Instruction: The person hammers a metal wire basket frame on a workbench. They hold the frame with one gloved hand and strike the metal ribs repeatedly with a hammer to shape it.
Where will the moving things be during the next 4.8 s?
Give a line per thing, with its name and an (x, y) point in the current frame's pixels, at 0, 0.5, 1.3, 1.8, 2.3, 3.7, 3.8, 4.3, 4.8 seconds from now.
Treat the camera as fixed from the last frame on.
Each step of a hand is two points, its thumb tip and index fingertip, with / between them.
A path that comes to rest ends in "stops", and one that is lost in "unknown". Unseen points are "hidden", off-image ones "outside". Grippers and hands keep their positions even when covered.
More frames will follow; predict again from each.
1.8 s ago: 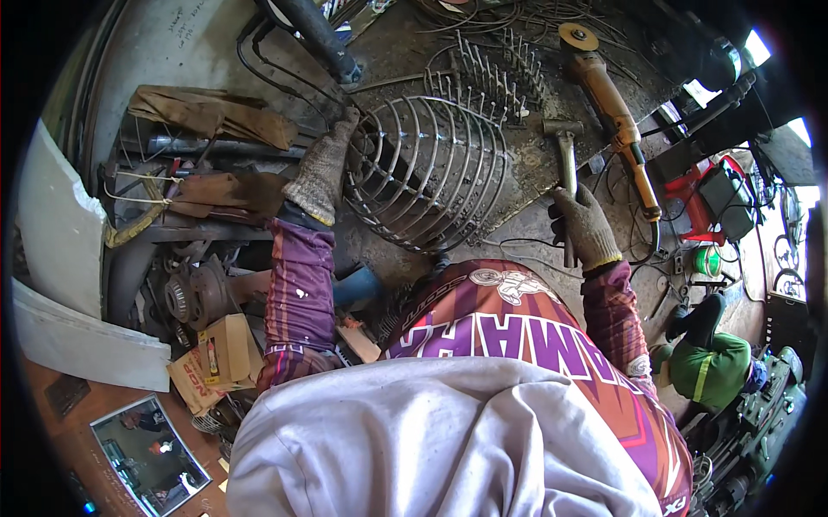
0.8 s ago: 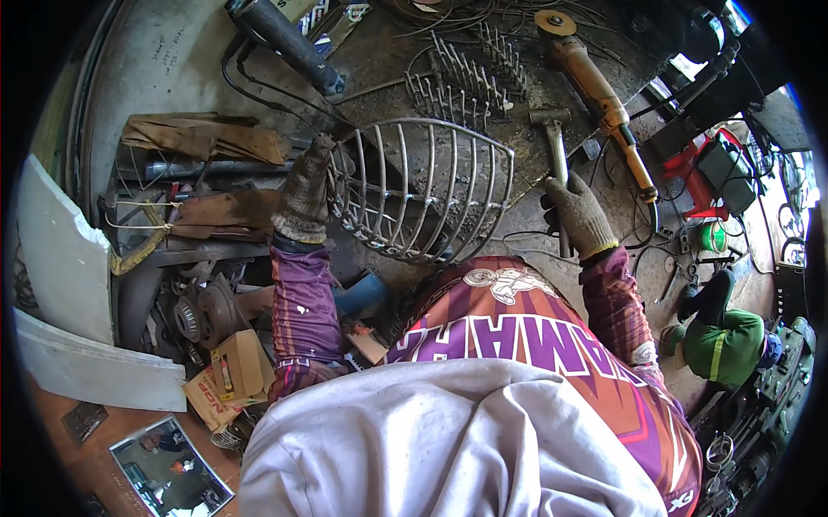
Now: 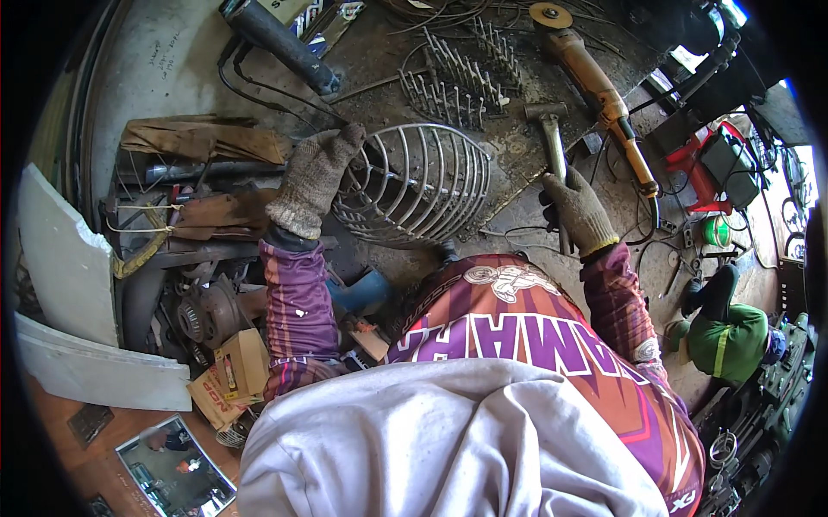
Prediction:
curved metal wire basket frame: (414, 184) (412, 181) (423, 186) (420, 184) (438, 187) (444, 194) (445, 197) (411, 187) (396, 180)
metal-handled hammer: (554, 145) (555, 143) (555, 147) (557, 146) (513, 210) (519, 215) (531, 227) (559, 178) (545, 208)
left hand: (357, 128)/(358, 152) (354, 122)/(358, 126) (383, 149)/(367, 157) (390, 145)/(365, 151) (417, 158)/(382, 165) (413, 168)/(376, 187) (413, 168)/(377, 186) (348, 154)/(334, 167) (328, 146)/(325, 138)
right hand: (546, 177)/(546, 182) (545, 177)/(545, 180) (541, 174)/(540, 177) (543, 191)/(556, 182) (513, 245)/(518, 200) (525, 248)/(533, 207) (531, 253)/(537, 210) (551, 213)/(551, 197) (539, 239)/(547, 211)

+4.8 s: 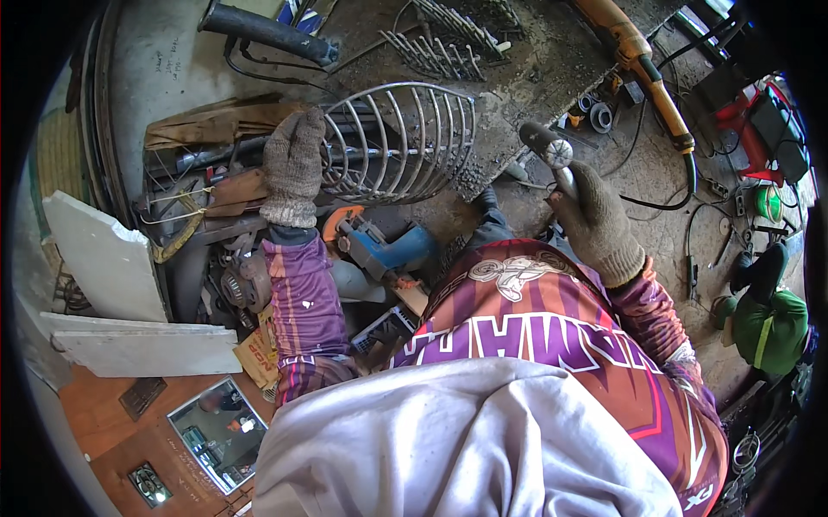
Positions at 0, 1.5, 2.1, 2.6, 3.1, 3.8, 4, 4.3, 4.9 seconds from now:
curved metal wire basket frame: (395, 143) (415, 155) (413, 148) (419, 153) (420, 152) (402, 150) (401, 149) (401, 141) (399, 142)
metal-handled hammer: (558, 163) (503, 158) (484, 164) (485, 167) (505, 157) (538, 160) (536, 161) (533, 148) (547, 138)
left hand: (316, 121)/(317, 113) (386, 137)/(352, 137) (392, 128)/(351, 134) (396, 140)/(355, 146) (397, 122)/(357, 139) (339, 135)/(328, 143) (338, 134)/(327, 142) (340, 109)/(327, 121) (305, 101)/(315, 126)
right hand: (551, 199)/(561, 167) (506, 190)/(513, 154) (505, 198)/(510, 164) (501, 200)/(507, 162) (512, 191)/(523, 161) (541, 189)/(545, 172) (539, 191)/(544, 174) (537, 180)/(540, 163) (548, 166)/(553, 161)

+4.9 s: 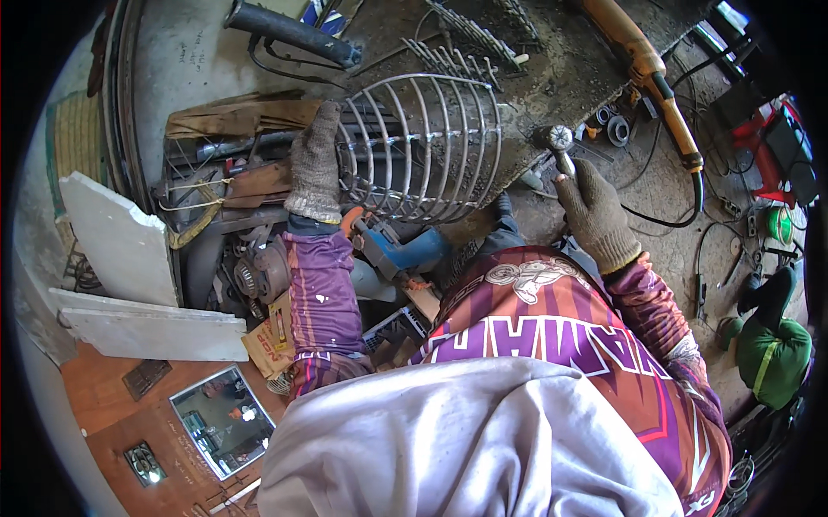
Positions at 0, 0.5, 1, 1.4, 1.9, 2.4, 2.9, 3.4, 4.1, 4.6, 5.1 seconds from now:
curved metal wire basket frame: (417, 147) (420, 156) (428, 157) (448, 159) (476, 167) (469, 170) (478, 165) (433, 156) (432, 149) (467, 160) (478, 158)
metal-handled hammer: (560, 151) (559, 149) (558, 149) (559, 153) (550, 165) (552, 167) (600, 178) (591, 148) (581, 159) (541, 154) (546, 157)
left hand: (327, 103)/(336, 127) (329, 112)/(339, 131) (363, 106)/(364, 121) (435, 105)/(383, 136) (473, 134)/(408, 146) (455, 128)/(401, 148) (467, 122)/(409, 142) (385, 96)/(366, 121) (345, 89)/(351, 98) (454, 114)/(400, 133) (470, 114)/(408, 133)
right hand: (560, 179)/(565, 174) (559, 177)/(567, 174) (558, 176)/(569, 174) (555, 189)/(558, 163) (548, 205)/(558, 170) (548, 207)/(563, 177) (552, 211)/(564, 181) (586, 181)/(586, 179) (578, 189)/(579, 191) (545, 192)/(551, 166) (557, 190)/(565, 165)

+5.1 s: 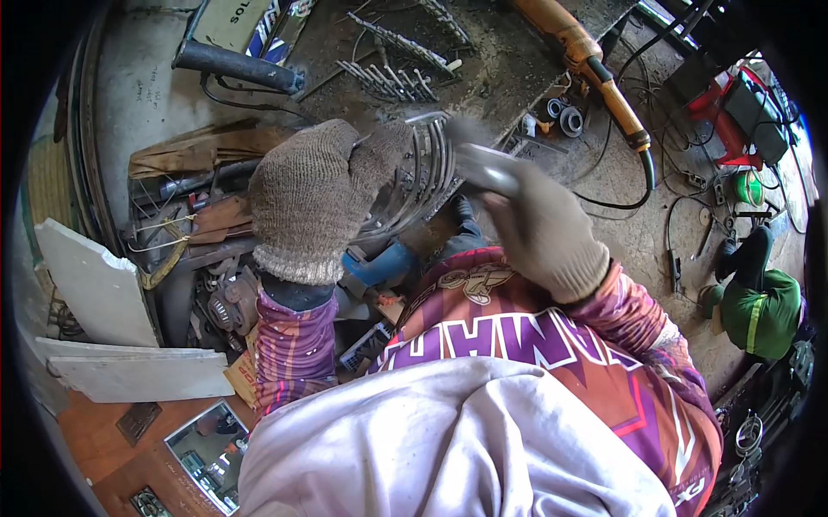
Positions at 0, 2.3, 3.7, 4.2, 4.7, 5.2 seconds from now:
curved metal wire basket frame: (411, 177) (387, 169) (344, 165) (337, 179) (391, 167) (395, 181)
metal-handled hammer: (481, 165) (514, 129) (509, 116) (503, 114) (569, 130) (575, 203)
left hand: (397, 136)/(344, 161) (355, 128)/(321, 155) (358, 257)/(350, 250) (253, 164)/(247, 160) (233, 145)/(254, 142) (276, 151)/(289, 104)
right hand: (495, 197)/(503, 170) (505, 169)/(511, 158) (487, 127)/(486, 138) (486, 135)/(480, 122) (547, 139)/(543, 137) (566, 217)/(561, 217)

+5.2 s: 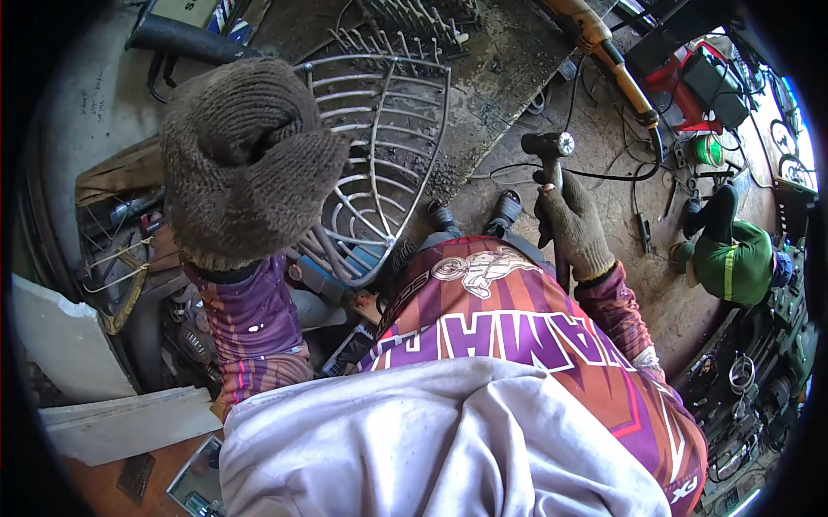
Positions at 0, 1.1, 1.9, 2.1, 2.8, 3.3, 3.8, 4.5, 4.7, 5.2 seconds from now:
curved metal wire basket frame: (370, 162) (394, 153) (399, 143) (413, 134) (409, 142) (404, 143) (412, 140) (410, 146) (408, 144) (410, 134)
metal-handled hammer: (551, 169) (472, 177) (480, 162) (496, 168) (488, 162) (498, 156) (491, 168) (464, 167) (459, 174) (502, 130)
left hand: (226, 143)/(237, 87) (398, 30)/outside outside (449, 11)/outside (411, 18)/outside (408, 26)/(408, 0) outside outside (457, 20)/(485, 42) (430, 16)/(443, 0)
right hand: (545, 184)/(537, 185) (483, 206)/(471, 189) (481, 191)/(485, 194) (496, 194)/(489, 193) (491, 192)/(493, 192) (502, 184)/(501, 189) (491, 197)/(497, 201) (468, 197)/(484, 193) (472, 201)/(491, 198) (502, 159)/(510, 169)

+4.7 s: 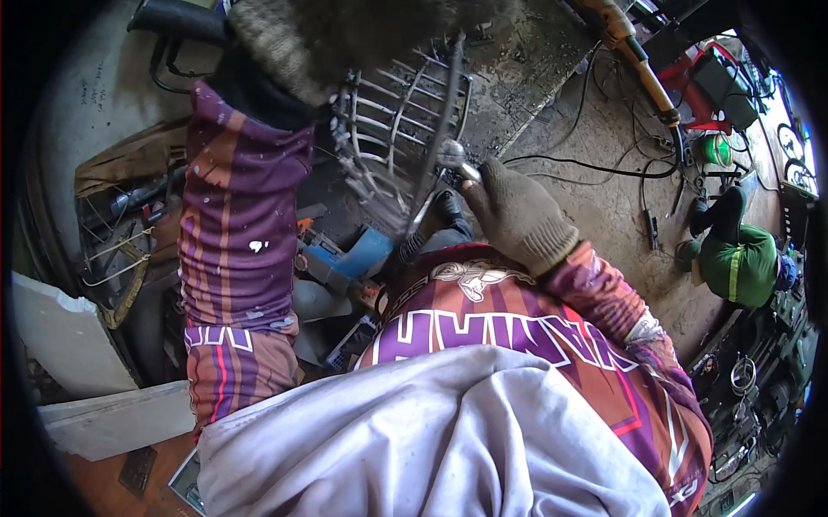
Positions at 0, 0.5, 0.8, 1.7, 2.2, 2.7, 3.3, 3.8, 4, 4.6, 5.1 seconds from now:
curved metal wire basket frame: (399, 129) (404, 119) (357, 142) (369, 156) (371, 168) (362, 202) (329, 194) (314, 181) (321, 192) (356, 163) (362, 158)
metal-handled hammer: (458, 162) (503, 117) (553, 80) hidden hidden hidden hidden (532, 76) (528, 78) (524, 185) (456, 194)
left hand: outside/(483, 23) outside (243, 75)/(253, 66) (338, 121)/(367, 123) (231, 156)/(267, 118) (161, 187)/(219, 100) (244, 122)/(277, 101) (195, 111)/(211, 99) (225, 108)/(230, 107) (340, 17)/(361, 24) (373, 17)/(391, 17)
right hand: (470, 189)/(491, 187) (502, 147)/(511, 157) (551, 104)/(562, 77) (493, 66)/(449, 18) (498, 82)/(462, 30) (494, 121)/(466, 52) (492, 125)/(454, 39) (465, 112)/(465, 48) (514, 125)/(555, 81) (508, 219)/(507, 178) (463, 232)/(467, 201)

